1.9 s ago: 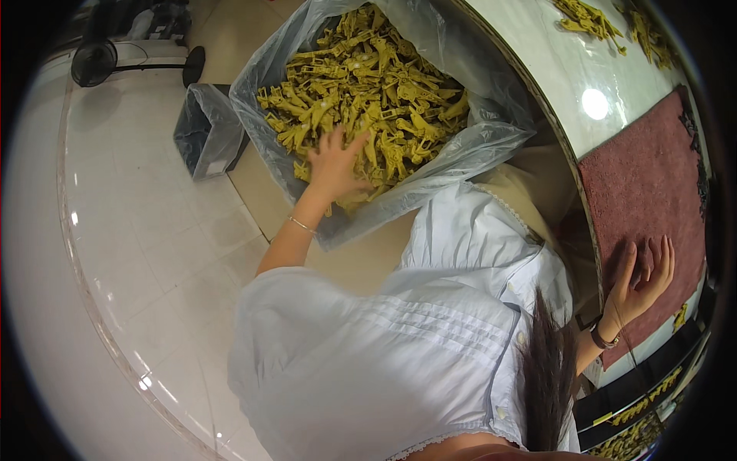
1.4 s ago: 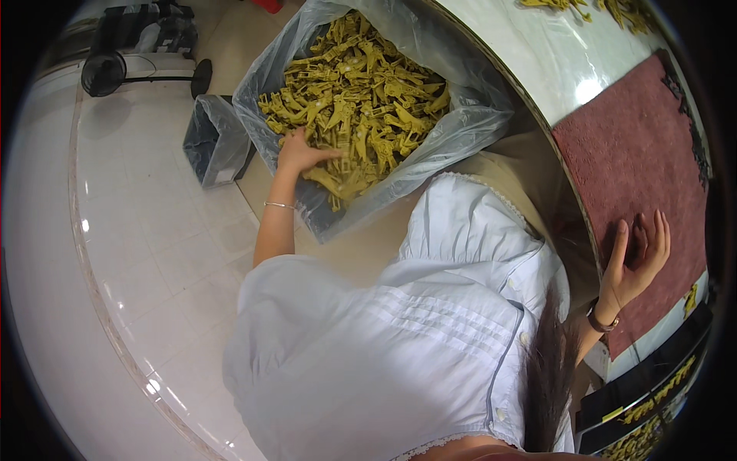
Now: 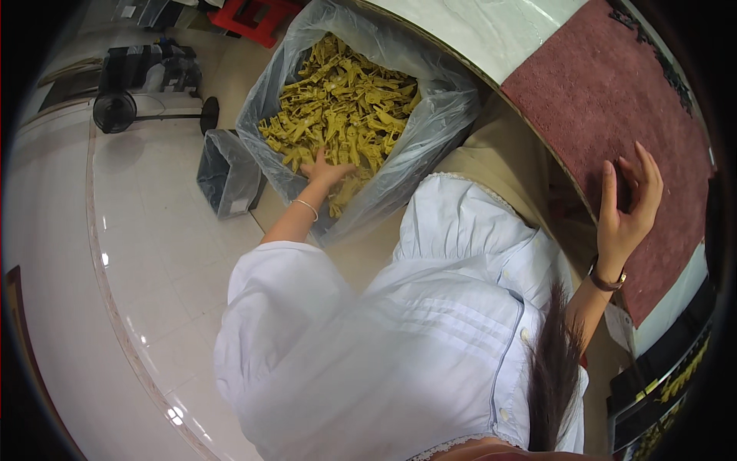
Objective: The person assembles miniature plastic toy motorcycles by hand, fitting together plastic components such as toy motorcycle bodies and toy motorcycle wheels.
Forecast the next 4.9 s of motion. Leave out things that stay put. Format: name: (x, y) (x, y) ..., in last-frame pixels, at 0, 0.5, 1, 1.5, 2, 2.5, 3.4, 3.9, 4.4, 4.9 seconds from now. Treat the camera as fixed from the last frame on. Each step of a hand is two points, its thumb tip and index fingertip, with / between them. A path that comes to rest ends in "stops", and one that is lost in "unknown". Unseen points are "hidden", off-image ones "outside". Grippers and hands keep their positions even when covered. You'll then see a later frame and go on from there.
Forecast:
bunch of yellow toy motorcycle bodies: hidden hidden hidden (299, 164) (641, 108) (622, 94) stops
left hand: (351, 169)/(320, 147) (357, 173)/(318, 155) (344, 175)/(318, 158) (323, 168)/(291, 151) (621, 152)/(666, 125) (497, 64)/(470, 13) (351, 198)/(342, 177) (344, 190)/(335, 175) (313, 120)/(298, 112) (677, 216)/(700, 216)
right hand: (610, 167)/(638, 147) (607, 171)/(631, 152) (610, 175)/(633, 155) (612, 171)/(634, 152) (650, 201)/(667, 183) (626, 175)/(647, 164) (635, 175)/(650, 162) (634, 173)/(649, 162) (629, 175)/(648, 164) (670, 262)/(689, 258)

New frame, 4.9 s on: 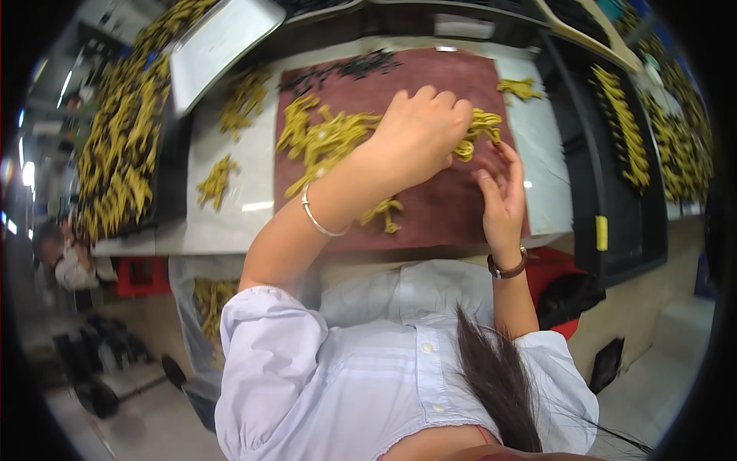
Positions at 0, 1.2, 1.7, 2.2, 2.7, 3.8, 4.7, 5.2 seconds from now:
yellow toy motorcycle body: hidden (505, 148) (487, 162) (481, 133) (472, 102) (461, 58) stops
yellow toy motorcycle body: hidden (470, 126) (470, 126) (470, 126) (470, 126) (470, 126) (471, 107) (454, 113)
left hand: (440, 154)/(452, 122) (472, 252)/(494, 211) (476, 180)/(480, 167) (460, 183)/(465, 169) (458, 111)/(465, 101) (455, 72)/(463, 53) (457, 124)/(441, 110) (453, 146)/(452, 136)
right hand: (481, 175)/(496, 143) (531, 162)/(533, 156) (500, 179)/(495, 163) (479, 173)/(486, 169) (544, 147)/(549, 149) (502, 164)/(504, 143) (473, 155)/(480, 133) (528, 128)/(521, 119)

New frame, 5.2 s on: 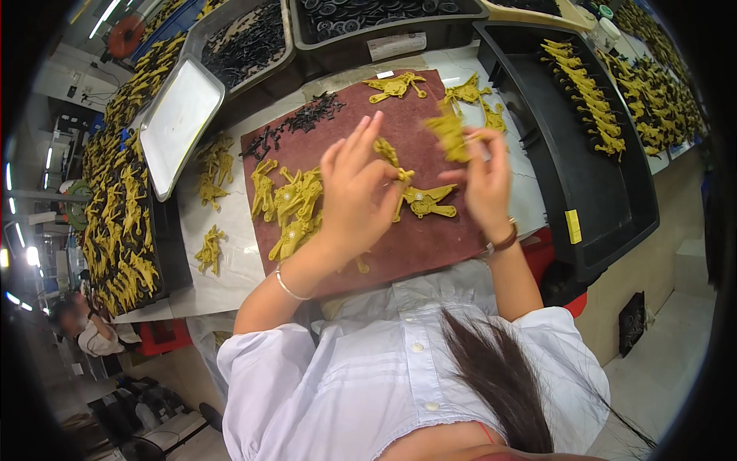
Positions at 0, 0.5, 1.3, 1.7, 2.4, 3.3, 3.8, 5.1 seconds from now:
yellow toy motorcycle body: (389, 159) (398, 121) (414, 130) (414, 130) (414, 130) (414, 130) (405, 131) (407, 127)
yellow toy motorcycle body: (425, 201) (425, 201) (422, 203) (430, 193) (414, 213) (439, 172) (434, 177) (425, 180)
yellow toy motorcycle body: (345, 245) (345, 245) (345, 245) (345, 245) (345, 245) (345, 245) hidden (341, 230)
yellow motorcycle body half: (450, 133) (493, 113) (492, 116) (492, 116) (492, 116) hidden hidden hidden
left hand: (398, 187)/(394, 179) (407, 145)/(399, 124) (418, 163)/(420, 132) (429, 218)/(433, 192) (429, 234)/(420, 208) (437, 191)/(440, 178) (419, 190)/(418, 178) (343, 249)/(346, 236)
right hand: (473, 143)/(466, 135) (500, 136)/(497, 123) (447, 223)/(441, 190) (450, 212)/(455, 161) (444, 218)/(441, 206) (481, 91)/(482, 83) (422, 143)/(412, 117) (366, 253)/(362, 235)

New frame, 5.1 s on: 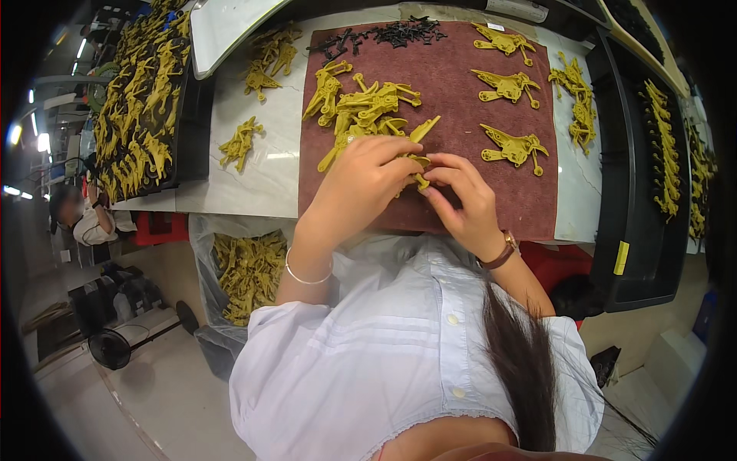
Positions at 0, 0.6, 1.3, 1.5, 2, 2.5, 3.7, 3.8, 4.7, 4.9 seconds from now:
yellow toy motorcycle body: (415, 161) (462, 175) (519, 199) (509, 204) stops
yellow motorcycle body half: hidden (399, 145) (433, 151) (430, 144) (586, 116) (585, 113) hidden hidden hidden hidden
yellow toy motorcycle body: hidden hidden hidden hidden (420, 149) (433, 145) (445, 161) (445, 165) hidden hidden
yellow motorcycle body half: hidden hidden hidden hidden hidden hidden (546, 140) (529, 154) (525, 184) (587, 175)
left hand: (406, 183)/(415, 170) (386, 135)/(389, 126) (412, 148)/(394, 129) (401, 142)/(385, 109) (424, 158)/(419, 130) (422, 141)/(421, 131) (422, 152)/(433, 144) (427, 152)/(437, 150) (477, 203)/(486, 181) (382, 156)/(375, 125)
right hand: (426, 196)/(432, 175) (469, 158)/(476, 149) (539, 224)/(531, 212) (546, 228)/(538, 210) (589, 128)/(596, 116) (499, 156)/(512, 117) (574, 164)/(577, 149) (563, 171)/(564, 155) (543, 196)/(558, 172) (591, 195)/(603, 193)

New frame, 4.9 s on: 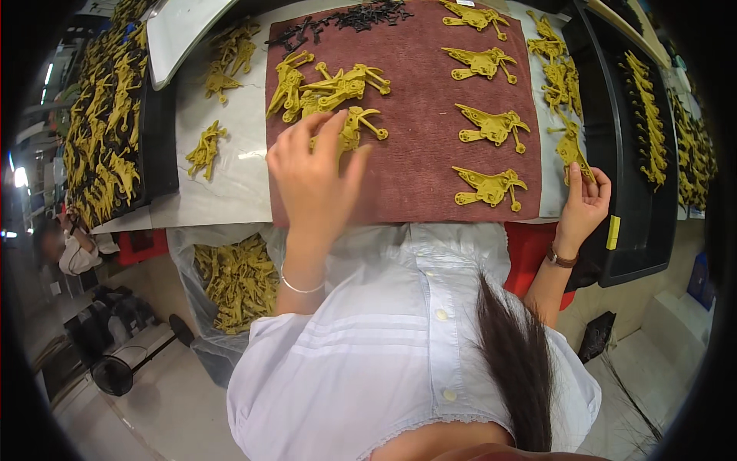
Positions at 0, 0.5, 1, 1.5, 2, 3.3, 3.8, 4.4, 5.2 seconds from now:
yellow toy motorcycle body: hidden (374, 170) (419, 218) (403, 158) (400, 178) (379, 180) stops
yellow toy motorcycle body: hidden hidden (342, 138) (342, 138) (342, 138) (341, 125) (342, 137) (377, 173) (288, 184)
left hand: (350, 148)/(339, 116) (372, 182)/(358, 126) (417, 198)/(427, 154) (381, 228)/(328, 133) (413, 217)/(411, 204) (331, 147)/(330, 130) (315, 153)/(312, 151) (404, 191)/(394, 177) (310, 215)/(305, 193)
right hand: (575, 168)/(587, 165) (478, 181)/(482, 149) (472, 178)/(447, 157) (434, 203)/(425, 187) (433, 204)/(422, 190) (438, 154)/(425, 138) (424, 136)/(408, 123) (420, 180)/(410, 164) (523, 96)/(526, 72)

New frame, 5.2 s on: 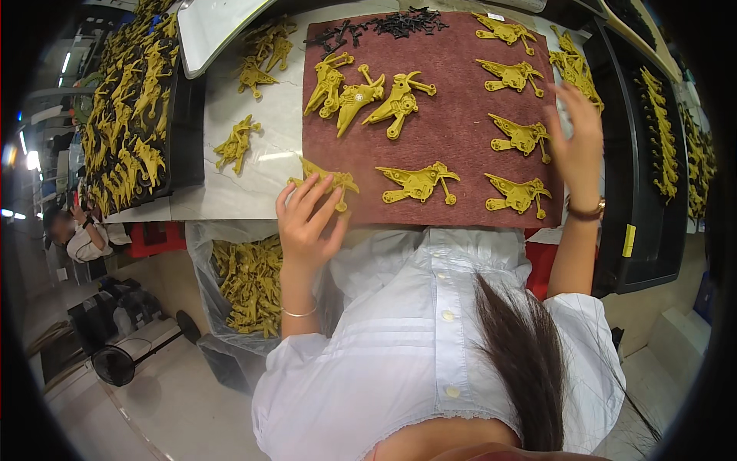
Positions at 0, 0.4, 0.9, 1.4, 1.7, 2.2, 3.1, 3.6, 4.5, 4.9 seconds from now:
yellow toy motorcycle body: (418, 182) (410, 186) (432, 185) stops
yellow toy motorcycle body: (326, 182) (328, 190) (354, 182) stops
yellow toy motorcycle body: (398, 101) (398, 101) (398, 101) (434, 110) (467, 192) (496, 193) (439, 130) stops
yellow toy motorcycle body: (357, 99) (357, 99) (357, 99) (357, 99) (357, 99) (357, 99) (365, 87) (449, 179) (497, 96) (453, 41)
yellow motorcycle body half: hidden hidden hidden hidden hidden (544, 150) (595, 162) (608, 174) (608, 174) hidden
left hand: (342, 215)/(340, 193) (321, 210)/(330, 173) (372, 177)/(368, 137) (394, 134)/(390, 128) (430, 193)/(427, 186) (494, 198)/(486, 193) (368, 104)/(362, 74) (447, 147)/(470, 122) (489, 120)/(488, 108) (463, 67)/(458, 63)
right hand: (551, 110)/(554, 87) (420, 208)/(414, 174) (443, 203)/(444, 161) (520, 165)/(513, 142) (503, 205)/(489, 196) (554, 172)/(554, 163) (592, 189)/(596, 170) (520, 158)/(507, 137) (517, 112)/(517, 103) (597, 63)/(597, 59)

